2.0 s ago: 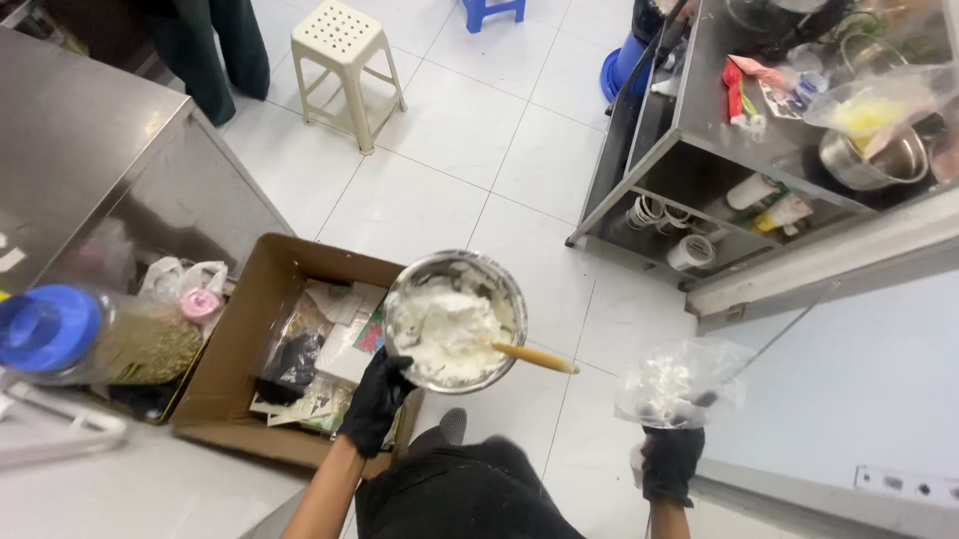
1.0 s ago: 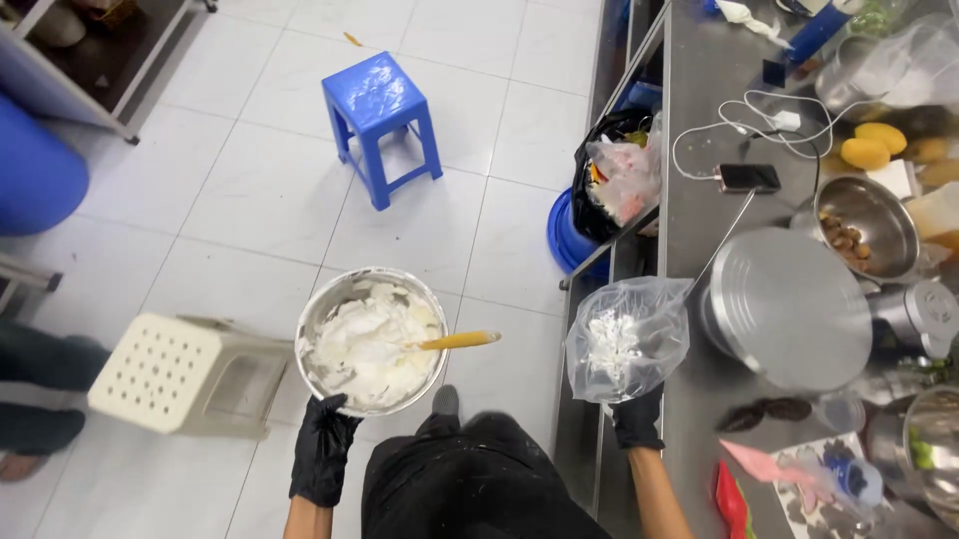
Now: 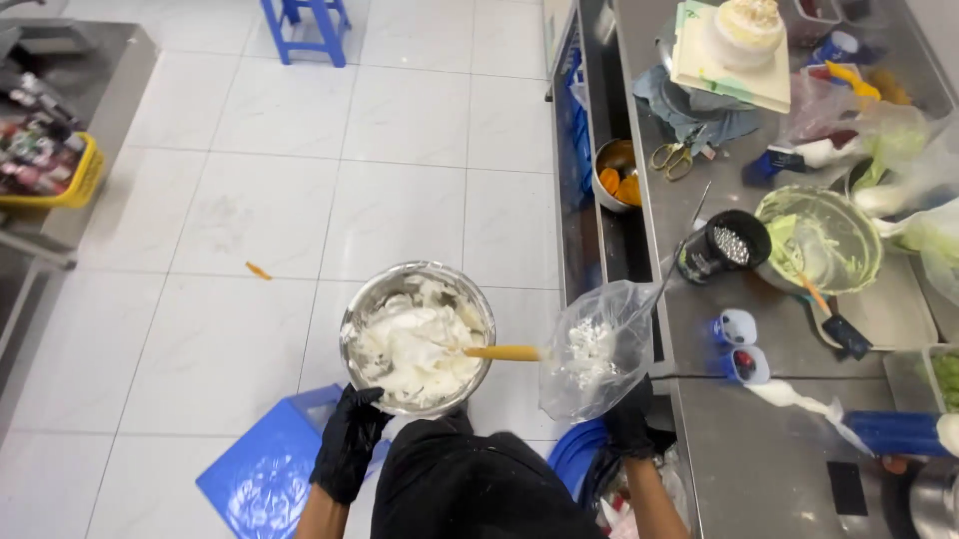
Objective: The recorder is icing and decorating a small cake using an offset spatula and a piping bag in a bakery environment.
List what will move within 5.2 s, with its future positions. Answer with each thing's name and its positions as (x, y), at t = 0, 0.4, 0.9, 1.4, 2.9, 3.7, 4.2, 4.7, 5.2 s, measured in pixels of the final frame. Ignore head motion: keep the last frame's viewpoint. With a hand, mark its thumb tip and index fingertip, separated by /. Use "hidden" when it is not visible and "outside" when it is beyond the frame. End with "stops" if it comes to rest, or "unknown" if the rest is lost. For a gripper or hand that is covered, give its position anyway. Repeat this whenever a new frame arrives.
steel bowl of white cream: (417, 338) (501, 71) outside outside outside stops
yellow-handled rubber spatula: (494, 353) (549, 102) outside outside outside stops
clear plastic piping bag: (596, 352) (633, 217) (677, 26) outside (719, 11) stops
wooden-handled metal icing spatula: (679, 249) (754, 151) outside (720, 0) (721, 64) (743, 73) (713, 54) (712, 84) (692, 110)
small cake on square board: (737, 48) (737, 48) (737, 48) (737, 48) (725, 57) (719, 73) (719, 62) (716, 76) (725, 59)
left hand: (373, 390)/(372, 371) (455, 127)/(458, 129) outside/(555, 9) outside/(627, 4) (666, 52)/(665, 82) (656, 52)/(657, 87) (661, 47)/(657, 86) (658, 54)/(652, 94) (660, 41)/(662, 77)
right hand: (633, 417)/(638, 408) (628, 254)/(639, 251) (669, 56)/(678, 59) outside (703, 69)/(725, 64) (723, 79)/(742, 72) (699, 58)/(720, 52) (696, 76)/(695, 87) (674, 108)/(676, 113)

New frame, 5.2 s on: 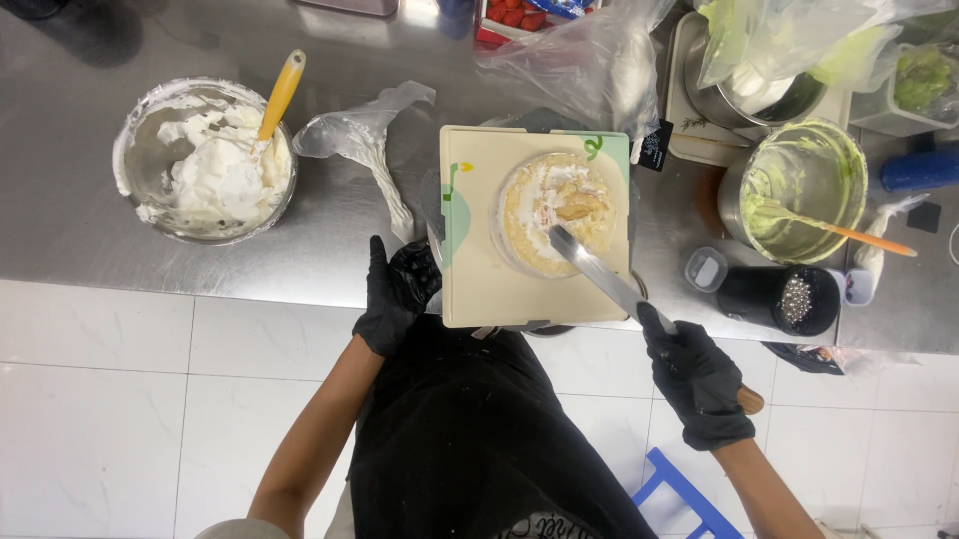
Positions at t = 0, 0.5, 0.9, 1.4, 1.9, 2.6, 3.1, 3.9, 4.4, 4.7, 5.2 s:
wooden-handled metal icing spatula: (626, 299) (604, 278) (622, 298) (595, 294) (594, 273) (597, 254) (608, 269) (612, 271) (632, 278) (596, 262) (619, 273)
left hand: (375, 238)/(428, 237) (408, 252)/(459, 258) (389, 252)/(436, 258) (381, 241)/(440, 244) (388, 244)/(444, 253) (393, 250)/(438, 259) (385, 247)/(436, 252) (396, 257)/(444, 270) (355, 233)/(419, 225) (396, 248)/(452, 258) (394, 250)/(449, 257)
right hand: (656, 349)/(653, 340) (619, 330)/(634, 326) (634, 350)/(650, 341) (614, 350)/(626, 344) (616, 326)/(630, 321) (614, 310)/(626, 304) (625, 334)/(624, 323) (626, 332)/(630, 326) (647, 337)/(652, 333) (622, 312)/(627, 306) (661, 318)/(657, 308)

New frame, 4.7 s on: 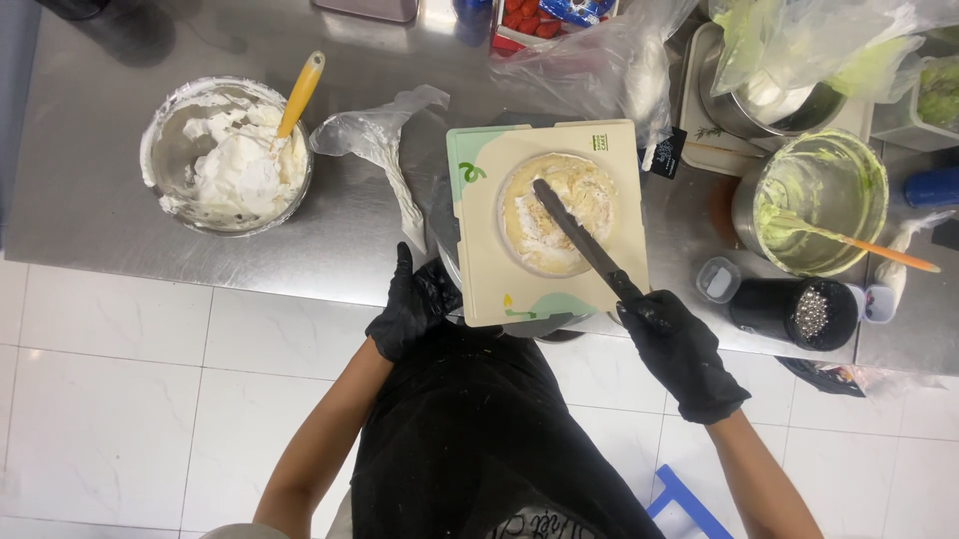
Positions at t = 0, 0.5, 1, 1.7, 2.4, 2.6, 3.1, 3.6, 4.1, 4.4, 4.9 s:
wooden-handled metal icing spatula: (602, 265) (625, 277) (632, 290) (628, 252) (612, 274) (641, 268) (638, 278) (619, 266) (620, 301) (607, 285) (613, 264)
left hand: (404, 244)/(459, 257) (402, 247)/(456, 256) (397, 242)/(449, 251) (409, 246)/(460, 258) (390, 230)/(450, 235) (373, 234)/(438, 233) (383, 233)/(440, 233) (394, 240)/(447, 245) (408, 243)/(460, 252) (414, 248)/(461, 263) (410, 247)/(460, 254)
right hand: (626, 316)/(631, 311) (665, 324)/(662, 314) (682, 330)/(663, 296) (646, 316)/(645, 299) (630, 327)/(643, 321) (670, 336)/(665, 313) (659, 323)/(647, 314) (638, 326)/(635, 317) (651, 322)/(624, 331) (628, 301)/(606, 305) (623, 319)/(636, 310)

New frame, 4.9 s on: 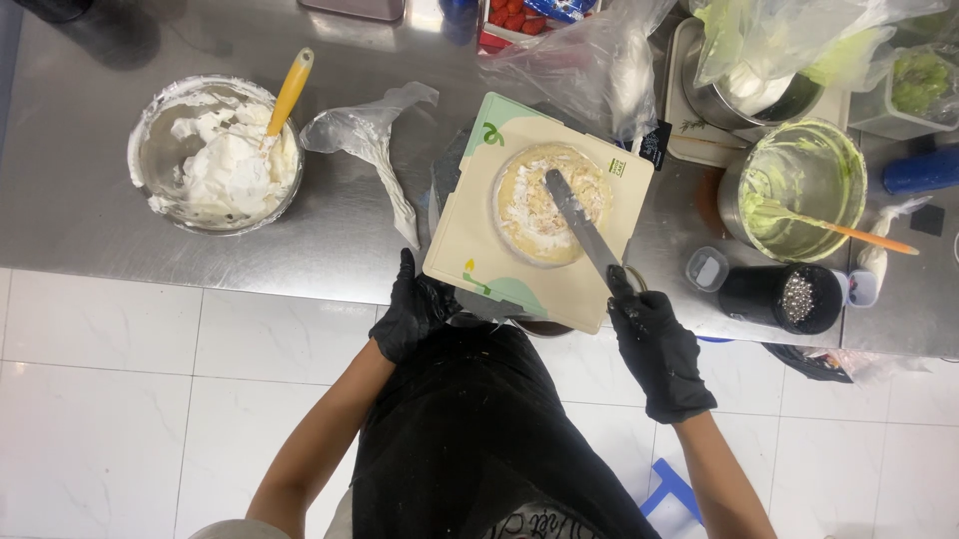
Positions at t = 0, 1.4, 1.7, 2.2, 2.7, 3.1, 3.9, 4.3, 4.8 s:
wooden-handled metal icing spatula: (602, 259) (554, 404) (553, 265) (565, 329) (560, 234) (578, 324) (502, 330) (526, 382) (514, 353)
left hand: (402, 249)/(452, 255) (388, 222)/(439, 241) (395, 256)/(447, 266) (395, 269)/(454, 270) (398, 273)/(453, 269) (401, 269)/(456, 264) (480, 294)/(483, 314) stops
right hand: (614, 313)/(627, 304) (579, 446)/(561, 456) (554, 320)/(567, 297) (568, 367)/(566, 340) (548, 297)/(545, 275) (556, 371)/(571, 345) (512, 361)/(508, 331) (550, 426)/(542, 393) (522, 359)/(510, 359)

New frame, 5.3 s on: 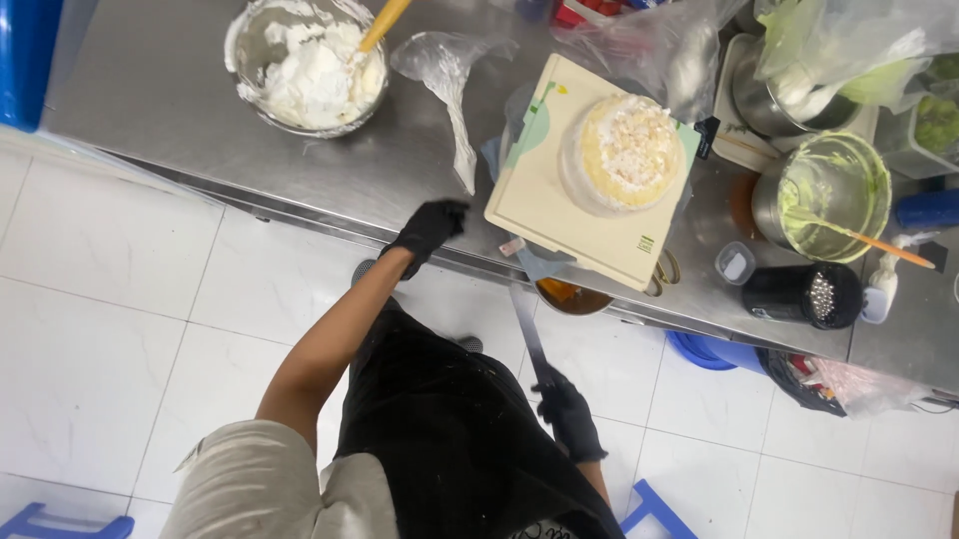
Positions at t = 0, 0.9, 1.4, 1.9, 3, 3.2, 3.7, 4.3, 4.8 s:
yellow-handled rubber spatula: (379, 27) (379, 27) (379, 27) (379, 27) (392, 75) (420, 115) (370, 138) (323, 145) (271, 198)
clear plastic piping bag: (447, 78) (297, 126) outside outside outside (159, 163) (178, 129) (163, 141) (114, 106)
wooden-handled metal icing spatula: (535, 344) (433, 228) (356, 142) stops
left hand: (462, 222)/(469, 209) (315, 180)/(315, 158) outside outside outside/(62, 169) (177, 160)/(208, 161) (243, 160)/(239, 136) (217, 155)/(228, 130) (206, 150)/(216, 125)
right hand: (544, 382)/(540, 367) (394, 191)/(392, 165) (98, 227)/(94, 224) (22, 183)/(2, 212) (360, 43)/outside (405, 90)/(402, 74) (345, 135)/(350, 125) (277, 162)/(282, 134) (252, 226)/(224, 160)

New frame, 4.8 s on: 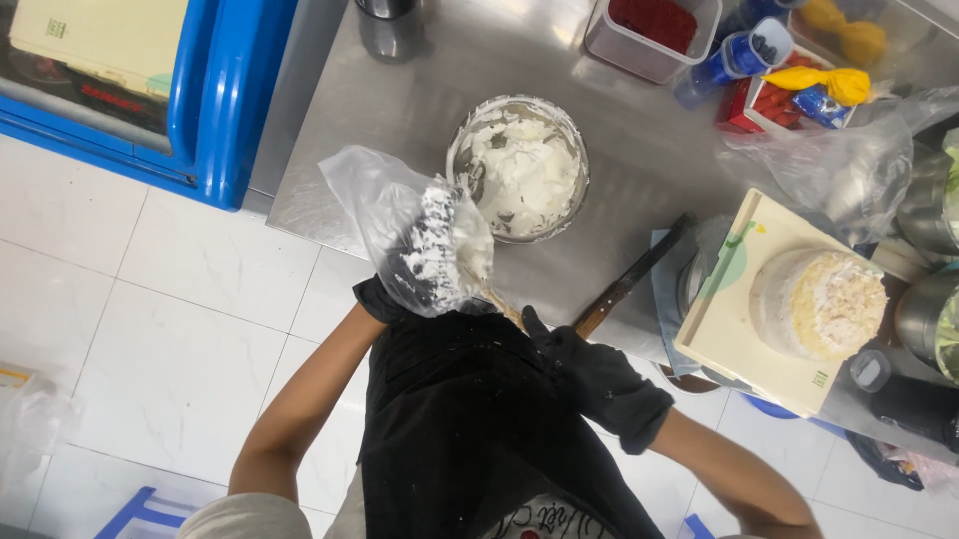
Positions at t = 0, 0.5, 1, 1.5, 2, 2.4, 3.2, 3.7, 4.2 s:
yellow-handled rubber spatula: (502, 305) (579, 213) (558, 179) (653, 149) (584, 190) (551, 230) (513, 278) (539, 275) (514, 267)
clear plastic piping bag: (417, 237) (420, 238) (447, 237) (452, 231) (447, 222) (445, 220) (441, 205) (415, 207) (409, 200)
left hand: (448, 254)/(452, 226) (408, 246)/(412, 220) (417, 245)/(422, 213) (410, 273)/(418, 233) (400, 285)/(414, 238) (429, 262)/(446, 212) (444, 206)/(470, 173) (387, 209)/(442, 176) (415, 189)/(431, 157)
right hand: (551, 376)/(531, 310) (624, 249)/(610, 220) (590, 206)/(584, 181) (693, 199)/(684, 178) (597, 197)/(593, 188) (569, 242)/(565, 240) (572, 336)/(555, 300) (610, 318)/(581, 319) (581, 344)/(569, 302)

